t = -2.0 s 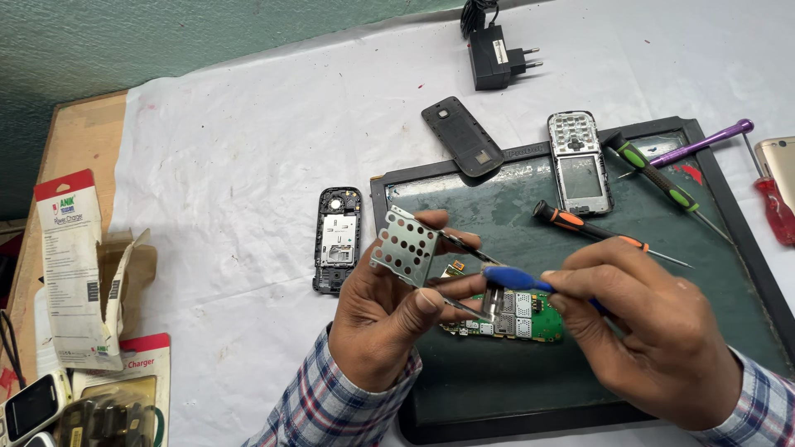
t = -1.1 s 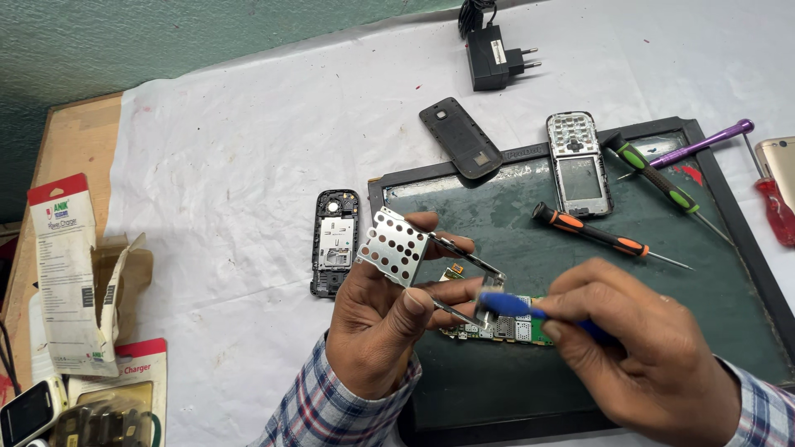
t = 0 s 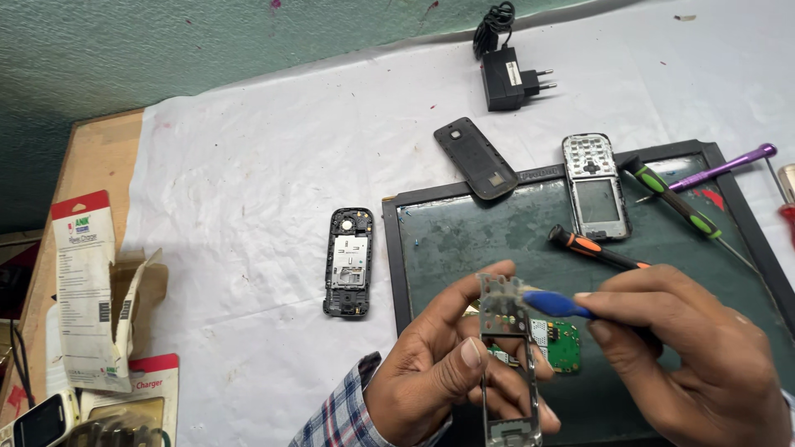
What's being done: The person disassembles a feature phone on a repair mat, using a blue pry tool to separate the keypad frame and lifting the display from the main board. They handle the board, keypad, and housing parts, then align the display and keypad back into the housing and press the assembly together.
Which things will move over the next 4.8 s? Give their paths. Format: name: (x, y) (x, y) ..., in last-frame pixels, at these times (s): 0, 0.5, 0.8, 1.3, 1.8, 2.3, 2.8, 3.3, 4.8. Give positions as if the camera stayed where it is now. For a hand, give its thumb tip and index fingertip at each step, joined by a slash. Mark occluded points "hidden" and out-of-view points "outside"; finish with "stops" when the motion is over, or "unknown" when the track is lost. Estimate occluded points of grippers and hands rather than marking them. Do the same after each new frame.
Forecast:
perforated metal keypad frame: (506, 338) (484, 348) (469, 345) (466, 339) (463, 345) (462, 343) (497, 364) (511, 329) (443, 299)
blue cleaning brush: (594, 314) (553, 364) (542, 358) (526, 393) (530, 374) (538, 368) (547, 348) (579, 356) (577, 350)
left hand: (468, 332)/(503, 271) (459, 322)/(506, 291) (445, 317)/(492, 289) (440, 316)/(489, 285) (435, 314)/(486, 286) (430, 310)/(489, 293) (466, 317)/(532, 313) (491, 339)/(496, 262) (448, 327)/(451, 255)
right hand: (596, 325)/(587, 299) (574, 377)/(561, 347) (562, 374)/(552, 345) (556, 399)/(535, 372) (561, 392)/(541, 364) (563, 384)/(546, 354) (567, 359)/(556, 329) (577, 370)/(564, 337) (590, 365)/(580, 335)

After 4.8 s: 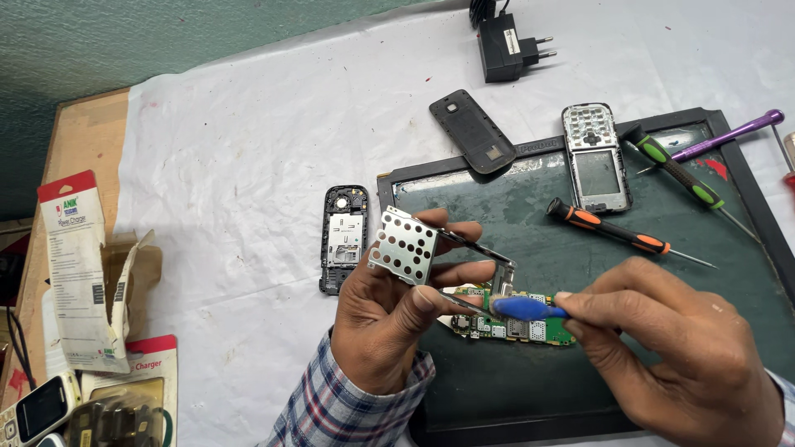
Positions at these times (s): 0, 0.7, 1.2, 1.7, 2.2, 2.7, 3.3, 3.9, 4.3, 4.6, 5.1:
perforated metal keypad frame: (430, 261) (432, 254) (442, 263) (447, 254) (436, 236) (446, 224) (456, 240) (473, 240) (440, 244) (439, 248) (423, 250)
blue cleaning brush: (564, 313) (582, 301) (590, 289) (574, 304) (533, 344) (534, 338) (545, 286) (564, 285) (557, 304) (536, 339) (554, 313)
left hand: (434, 286)/(439, 219) (426, 274)/(441, 216) (431, 282)/(450, 220) (438, 266)/(458, 216) (413, 245)/(443, 200) (430, 236)/(436, 188) (454, 265)/(478, 224) (474, 302)/(502, 239) (479, 304)/(468, 226) (481, 307)/(468, 226) (470, 309)/(456, 224)
right hand: (576, 327)/(567, 298) (578, 312)/(574, 285) (595, 306)/(586, 294) (576, 311)/(561, 272) (572, 347)/(542, 308) (572, 339)/(543, 303) (557, 307)/(553, 279) (578, 306)/(567, 277) (572, 327)/(557, 297) (562, 353)/(550, 328) (569, 331)/(565, 305)

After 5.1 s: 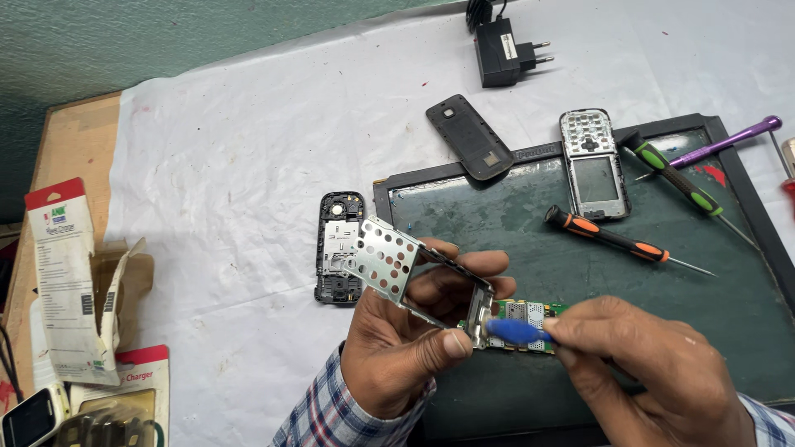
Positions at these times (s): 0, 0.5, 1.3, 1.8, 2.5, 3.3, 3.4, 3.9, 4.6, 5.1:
perforated metal keypad frame: (411, 273) (415, 282) (469, 266) (538, 322) (479, 285) (503, 301) (504, 300) (495, 293) (498, 284) (505, 278)
blue cleaning brush: (549, 337) (553, 333) (591, 303) (575, 312) (573, 274) (550, 296) (553, 289) (543, 304) (543, 305) (551, 297)
left hand: (461, 337)/(446, 245) (467, 341)/(452, 251) (485, 333)/(487, 248) (513, 378)/(537, 279) (490, 338)/(466, 286) (508, 358)/(498, 294) (509, 351)/(499, 290) (490, 344)/(504, 298) (496, 335)/(511, 293) (497, 331)/(514, 295)
right hand: (564, 355)/(561, 328) (568, 350)/(561, 322) (599, 311)/(602, 289) (597, 321)/(591, 288) (592, 292)/(592, 266) (568, 320)/(561, 290) (576, 309)/(564, 279) (573, 314)/(553, 290) (562, 318)/(551, 293) (575, 307)/(562, 288)

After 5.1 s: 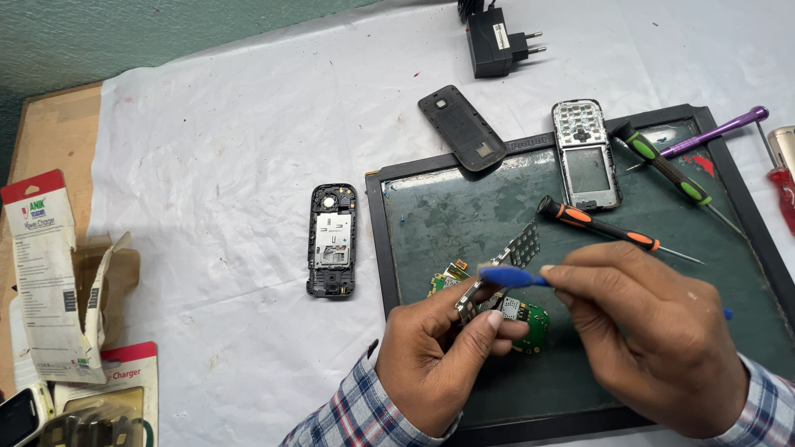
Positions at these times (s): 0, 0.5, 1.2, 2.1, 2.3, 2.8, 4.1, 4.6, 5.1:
perforated metal keypad frame: (499, 264) (511, 260) (438, 231) (453, 233) (452, 234) (460, 245) (469, 256) (432, 227) (360, 197)
blue cleaning brush: (545, 282) (542, 309) (546, 305) (527, 297) (511, 314) (513, 317) (539, 283) (612, 210) (608, 270)
left hand: (492, 317)/(508, 281) (461, 284)/(512, 279) (424, 285)/(445, 215) (431, 271)/(456, 233) (431, 272)/(456, 237) (412, 266)/(455, 276) (425, 271)/(463, 278) (395, 263)/(424, 245) (333, 257)/(350, 225)
right hand: (569, 292)/(557, 273) (562, 318)/(547, 294) (562, 316)/(551, 293) (549, 313)/(534, 287) (541, 331)/(518, 300) (548, 330)/(519, 300) (558, 292)/(549, 270) (623, 212)/(624, 201) (515, 348)/(516, 294)

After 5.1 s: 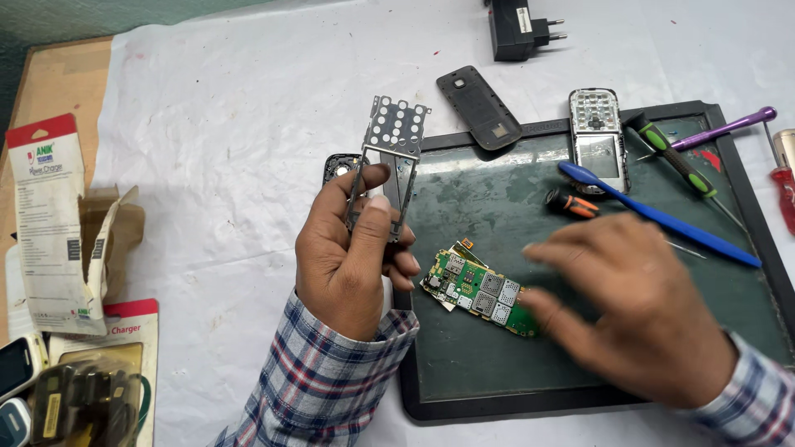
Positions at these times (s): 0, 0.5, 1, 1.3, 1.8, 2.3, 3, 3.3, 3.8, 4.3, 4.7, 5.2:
perforated metal keypad frame: (389, 156) (400, 157) (394, 157) (411, 174) (421, 183) (438, 194) stops
green phone circuit board: (483, 292) (483, 291) (545, 238) (537, 255) (529, 259) (553, 272) (547, 276) (556, 283) (549, 281) (550, 279) (542, 280) (529, 276)
small phone LCD display: (456, 263) (456, 263) (456, 263) (456, 263) (456, 263) (436, 274) (473, 242) (522, 255) (535, 242) (522, 248) (523, 243) (544, 211)
left hand: (371, 201)/(384, 176) (385, 208)/(387, 184) (383, 208)/(386, 189) (396, 219)/(391, 192) (414, 226)/(395, 188) (469, 296)/(418, 271) (458, 255)/(448, 269) (501, 275)/(497, 284) (491, 276)/(484, 267) (494, 277)/(475, 250) (492, 276)/(480, 255) (487, 255)/(491, 235)
right hand: (534, 300)/(539, 249) (497, 328)/(502, 273) (566, 258)/(576, 243) (565, 285)/(564, 264) (539, 297)/(544, 250) (550, 304)/(571, 248) (536, 316)/(556, 256) (530, 320)/(547, 255) (546, 290)/(569, 240) (537, 295)/(559, 250) (540, 296)/(556, 246) (558, 276)/(578, 225)

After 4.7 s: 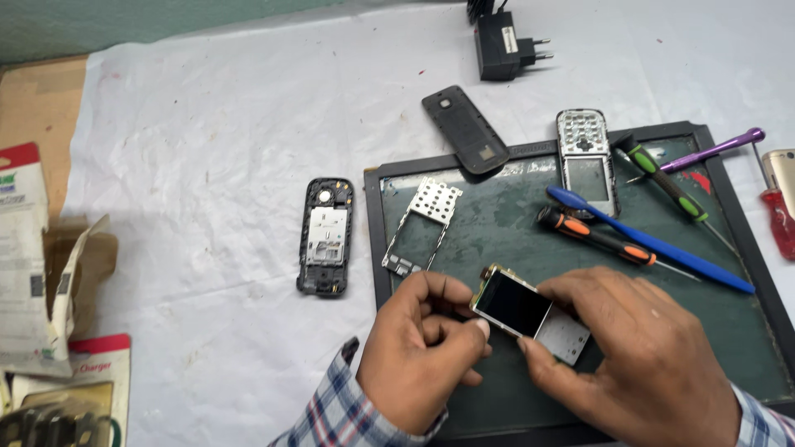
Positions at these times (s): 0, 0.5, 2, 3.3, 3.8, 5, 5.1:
green phone circuit board: (535, 320) (522, 301) (520, 298) (472, 296) (470, 300) (464, 291) (463, 291)
small phone LCD display: (513, 304) (535, 271) (519, 296) (514, 302) (507, 308) (497, 315) (497, 315)
left hand: (482, 326)/(469, 299) (476, 299)/(481, 274) (460, 292)/(467, 281) (458, 317)/(473, 263) (454, 317)/(471, 273) (452, 305)/(464, 283) (452, 306)/(464, 284)
right hand: (534, 348)/(549, 293) (552, 320)/(572, 265) (531, 334)/(542, 275) (527, 340)/(536, 276) (516, 342)/(525, 283) (515, 348)/(522, 291) (515, 348)/(521, 291)

